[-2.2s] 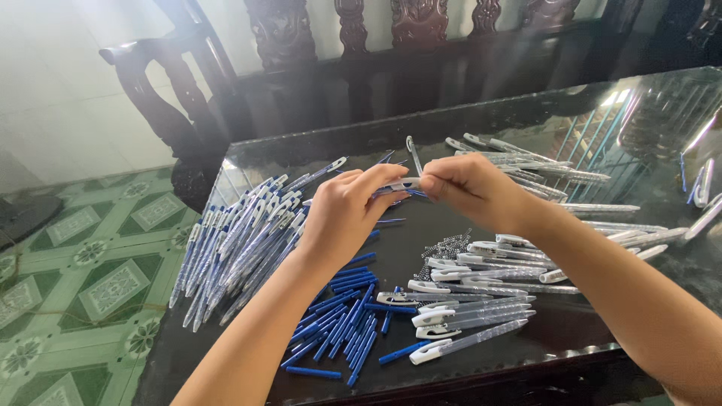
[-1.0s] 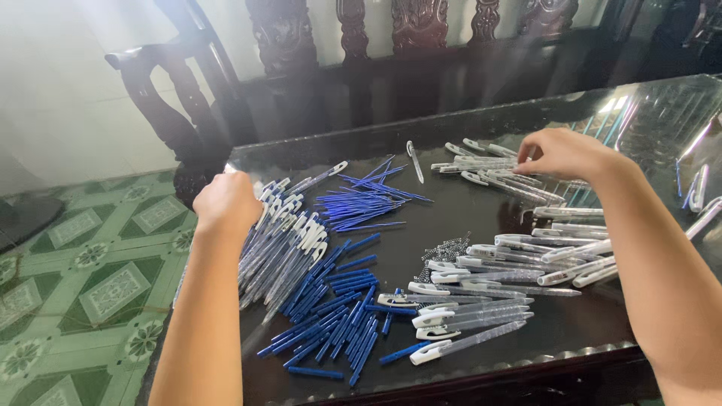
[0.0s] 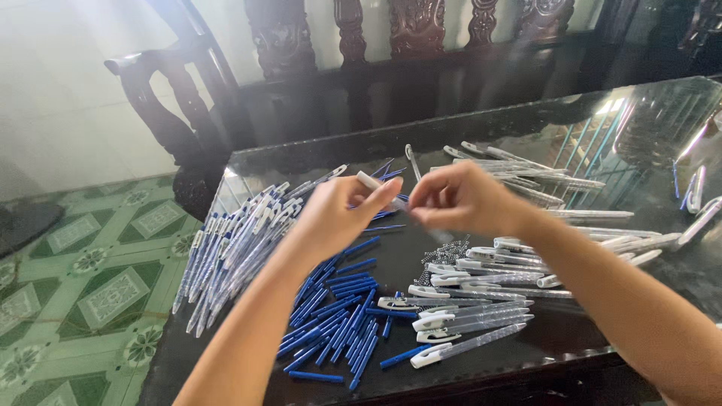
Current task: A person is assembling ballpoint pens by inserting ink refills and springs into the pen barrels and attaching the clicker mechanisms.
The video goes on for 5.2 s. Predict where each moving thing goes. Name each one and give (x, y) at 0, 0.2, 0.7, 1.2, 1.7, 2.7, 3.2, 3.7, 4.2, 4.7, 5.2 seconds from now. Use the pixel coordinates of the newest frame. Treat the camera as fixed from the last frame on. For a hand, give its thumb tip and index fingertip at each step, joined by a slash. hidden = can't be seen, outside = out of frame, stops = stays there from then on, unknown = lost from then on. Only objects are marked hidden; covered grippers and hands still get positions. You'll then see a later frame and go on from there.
clear pen barrel with white clip: (400, 205) (340, 196) (348, 228) (373, 216) (380, 218) (375, 230) (396, 215) (390, 214) (386, 205) (388, 209) (382, 202)
thin blue ink refill: (381, 228) (381, 228) (381, 228) (381, 228) hidden hidden (403, 195) (402, 194) (394, 186) (398, 191) (391, 179)
left hand: (399, 188)/(391, 210) (365, 175)/(362, 199) (356, 245)/(344, 238) (372, 229)/(372, 217) (380, 236)/(376, 220) (380, 243)/(376, 233) (414, 232)/(395, 221) (414, 218)/(405, 223) (400, 201)/(391, 222) (401, 208)/(399, 214) (398, 196)/(405, 203)
right hand: (417, 223)/(410, 218) (404, 238)/(408, 238) (436, 242)/(443, 235) (429, 254)/(435, 251) (437, 244)/(440, 242) (444, 226)/(432, 231) (427, 215)/(416, 219) (425, 203)/(419, 194) (424, 203)/(403, 179) (423, 193)/(413, 194) (423, 200)/(417, 203)

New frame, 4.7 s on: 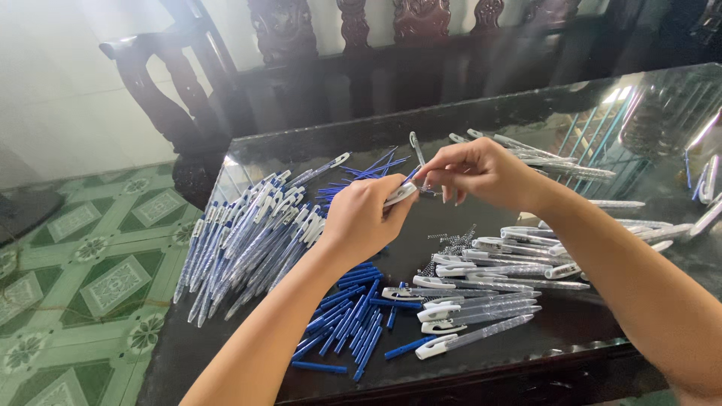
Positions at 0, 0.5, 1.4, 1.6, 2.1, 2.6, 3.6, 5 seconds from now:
clear pen barrel with white clip: (395, 197) (389, 189) (391, 183) (394, 186) (394, 195) (396, 212) (397, 211) (354, 217)
thin blue ink refill: (410, 176) (402, 164) (396, 156) (402, 160) (405, 171) hidden hidden (423, 205)
small metal spring: (428, 192) (420, 182) (419, 174) (422, 175) (420, 176) (415, 236) stops
left hand: (408, 196)/(406, 202) (405, 184)/(412, 191) (407, 174)/(416, 186) (411, 178)/(417, 197) (400, 195)/(398, 203) (409, 219)/(395, 219) (402, 219)/(393, 218) (363, 249)/(361, 230)
right hand: (430, 181)/(420, 182) (431, 188)/(424, 191) (429, 172)/(436, 199) (430, 166)/(439, 193) (433, 169)/(437, 198) (442, 189)/(441, 194) (439, 195)/(431, 194) (469, 198)/(457, 207)

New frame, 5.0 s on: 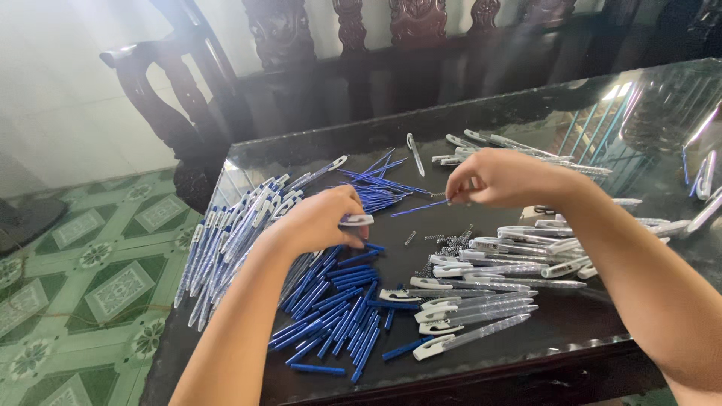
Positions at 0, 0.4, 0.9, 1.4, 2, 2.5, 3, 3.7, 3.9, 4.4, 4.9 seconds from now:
clear pen barrel with white clip: (351, 221) (362, 220) (363, 218) (367, 216) (385, 208) (405, 199) (404, 197) (401, 204) (405, 202) (387, 196) (389, 189)
thin blue ink refill: (420, 208) (428, 222) (421, 217) (416, 215) (428, 176) (442, 133) (427, 143) hidden hidden hidden hidden
blue plastic clicker tube: hidden (379, 229) (381, 226) (388, 221) (421, 147) (468, 47) (450, 86) (432, 162) (443, 158) (433, 164) (424, 178)
left hand: (360, 253)/(358, 234) (362, 236)/(363, 225) (365, 234)/(364, 224) (370, 230)/(369, 219) (418, 208)/(402, 155) (420, 203)/(403, 222) (417, 199)/(422, 220) (421, 207)/(414, 211) (413, 211)/(415, 205) (399, 211)/(401, 182) (393, 198)/(399, 193)
right hand: (465, 199)/(453, 208) (464, 215)/(460, 221) (465, 207)/(459, 216) (454, 210)/(449, 221) (426, 198)/(426, 207) (430, 152)/(432, 163) (413, 177)/(408, 177) (436, 156)/(426, 156) (445, 146)/(436, 149) (444, 156)/(433, 154) (427, 178)/(431, 179)

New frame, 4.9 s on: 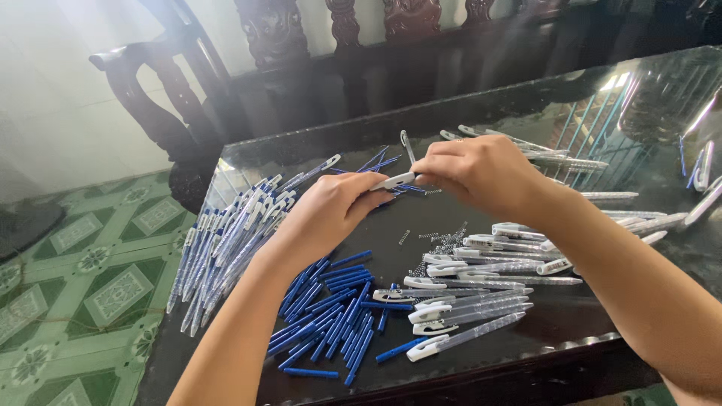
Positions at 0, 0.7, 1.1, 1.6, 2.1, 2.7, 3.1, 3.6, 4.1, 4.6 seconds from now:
left hand: (385, 195)/(392, 189) (383, 189)/(379, 181) (383, 190)/(377, 182) (385, 188)/(380, 178) (382, 188)/(380, 182) (386, 190)/(385, 195) (388, 195)/(386, 191) stops
right hand: (420, 174)/(423, 175) (424, 162)/(430, 172) (419, 170)/(434, 176) (421, 157)/(440, 195) (420, 161)/(427, 187) (421, 162)/(431, 173) (424, 157)/(437, 184) (424, 149)/(451, 195) (424, 166)/(433, 176) (422, 154)/(443, 195)

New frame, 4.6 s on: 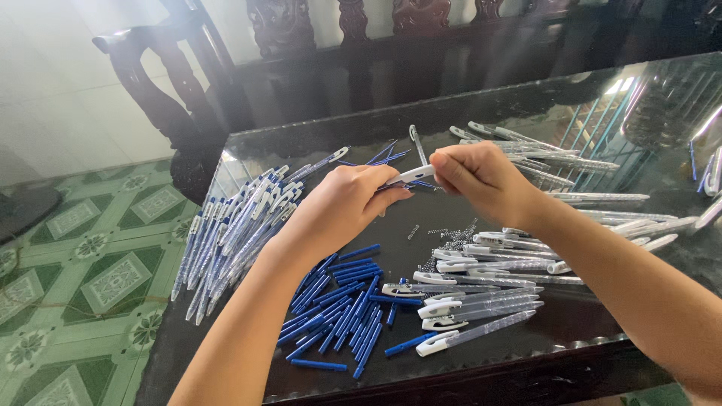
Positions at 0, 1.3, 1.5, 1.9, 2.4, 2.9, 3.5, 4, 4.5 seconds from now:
clear pen barrel with white clip: (395, 180) (412, 178) (411, 179) (409, 182) (407, 182) hidden hidden hidden hidden
clear pen barrel with white clip: hidden hidden hidden hidden hidden hidden hidden (486, 133) (416, 161)
clear pen barrel with white clip: hidden hidden hidden hidden hidden hidden (478, 161) (475, 177) (475, 177)
left hand: (400, 191)/(400, 187) (413, 195)/(410, 189) (410, 193)/(411, 184) (407, 199)/(413, 184) (408, 198)/(416, 180) (254, 200)/(243, 200) (257, 191)/(238, 195) (249, 179)/(229, 190) (410, 183)/(414, 177)
right hand: (435, 149)/(454, 192) (485, 159)/(484, 157) (481, 155)/(477, 161) (477, 156)/(473, 174) (476, 144)/(471, 180) (502, 158)/(508, 154) (500, 157)/(495, 145) (470, 136)/(466, 124) (420, 169)/(425, 140)

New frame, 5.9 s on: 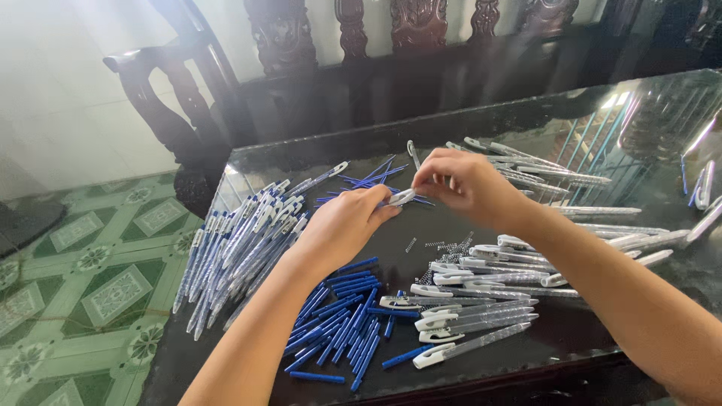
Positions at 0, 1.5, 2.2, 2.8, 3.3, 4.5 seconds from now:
clear pen barrel with white clip: (394, 201) (389, 193) (365, 238) (322, 218) (329, 233) hidden
thin blue ink refill: hidden (424, 140) (448, 155) (342, 111) (382, 117) (411, 159)
left hand: (391, 210)/(388, 206) (385, 195)/(383, 216) (401, 196)/(418, 188) (318, 134)/(331, 160) (348, 143)/(365, 166) (383, 179)/(383, 191)
right hand: (418, 187)/(416, 187) (449, 184)/(444, 180) (408, 202)/(409, 186) (373, 296)/(377, 262) (368, 308)/(378, 302) (487, 109)/(478, 107)

